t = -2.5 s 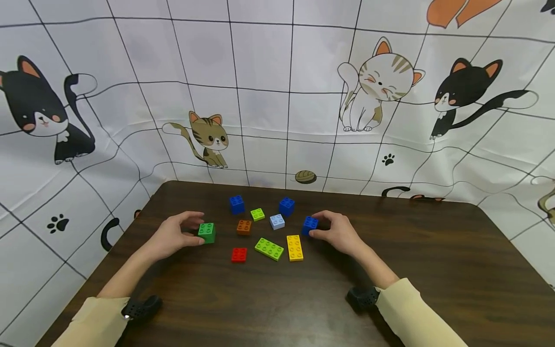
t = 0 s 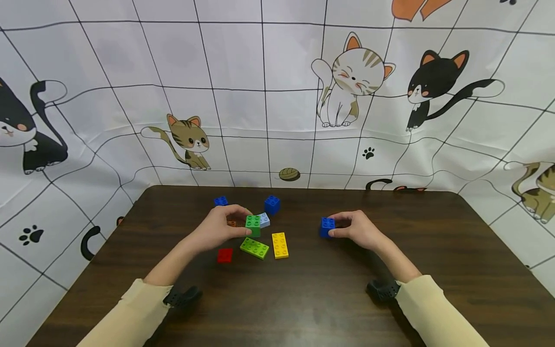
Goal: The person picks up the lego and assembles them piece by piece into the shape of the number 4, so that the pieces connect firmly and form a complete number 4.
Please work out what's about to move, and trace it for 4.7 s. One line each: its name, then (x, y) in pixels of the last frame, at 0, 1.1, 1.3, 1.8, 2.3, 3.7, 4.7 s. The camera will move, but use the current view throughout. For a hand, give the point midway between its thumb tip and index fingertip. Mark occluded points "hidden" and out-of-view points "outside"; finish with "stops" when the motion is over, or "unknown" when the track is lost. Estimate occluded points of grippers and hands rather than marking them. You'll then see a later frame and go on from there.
green square brick: (253, 226) (311, 214) (318, 215) (326, 216) stops
left hand: (248, 224) (305, 213) (312, 214) (321, 214) (324, 214) (325, 216) (280, 236)

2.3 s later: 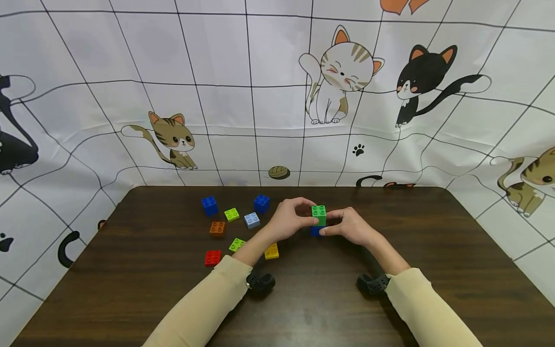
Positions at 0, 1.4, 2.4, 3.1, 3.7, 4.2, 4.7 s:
long yellow plate: (271, 252) (271, 252) (271, 252) (268, 246) (269, 248) (271, 248) (276, 230)
left hand: (314, 213) (315, 215) (270, 237) (271, 245) (270, 246) (271, 245) (277, 229)
right hand: (317, 224) (315, 226) (316, 226) (316, 223) (316, 213) stops

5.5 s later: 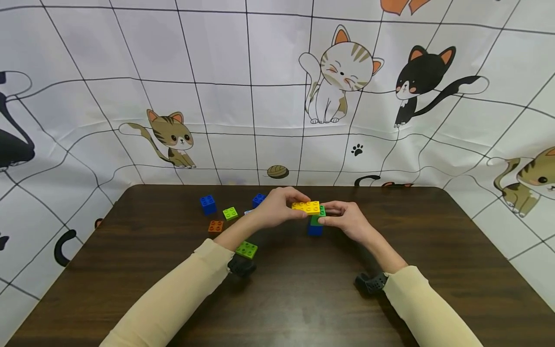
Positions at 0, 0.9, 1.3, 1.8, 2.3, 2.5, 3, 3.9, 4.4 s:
long lime green plate: (246, 250) (246, 250) (246, 250) (246, 250) (246, 250) (246, 250) (246, 250) (235, 250) (235, 249)
left hand: (304, 208) (310, 207) (311, 208) (311, 209) (311, 209) (311, 209) (289, 207) (238, 237) (239, 245)

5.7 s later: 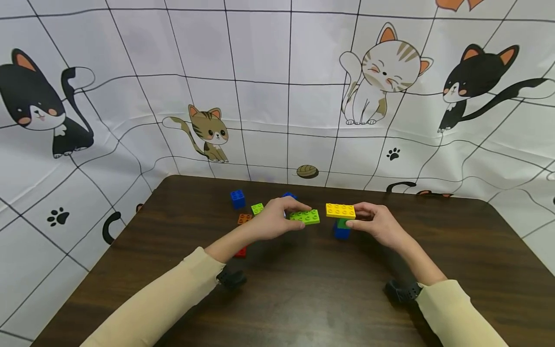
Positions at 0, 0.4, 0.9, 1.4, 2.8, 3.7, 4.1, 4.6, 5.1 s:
long lime green plate: (305, 218) (320, 207) (326, 206) stops
left hand: (305, 216) (319, 207) (324, 207) (326, 206) (328, 207) (304, 197) (276, 208) (252, 233) (240, 247)

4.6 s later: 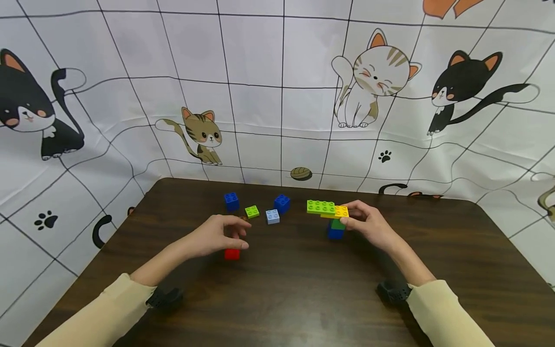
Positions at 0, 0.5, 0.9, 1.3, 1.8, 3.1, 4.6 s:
red square plate: (232, 254) (233, 252) (232, 252) (240, 250) (273, 235) (309, 211) (313, 215)
left hand: (246, 235) (234, 249) (231, 249) (239, 248) (271, 234) (305, 208) (317, 203)

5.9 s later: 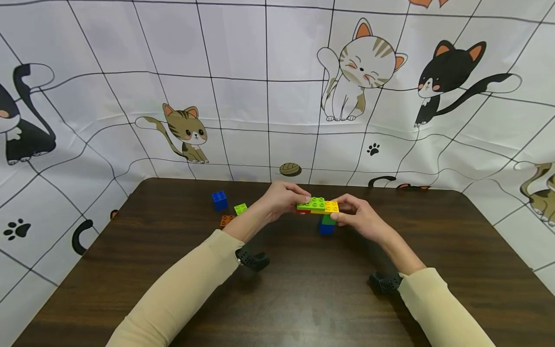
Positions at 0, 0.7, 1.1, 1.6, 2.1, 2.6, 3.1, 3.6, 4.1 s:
left hand: (307, 198) (308, 197) (308, 197) (288, 185) (251, 187) (244, 197) (242, 203) stops

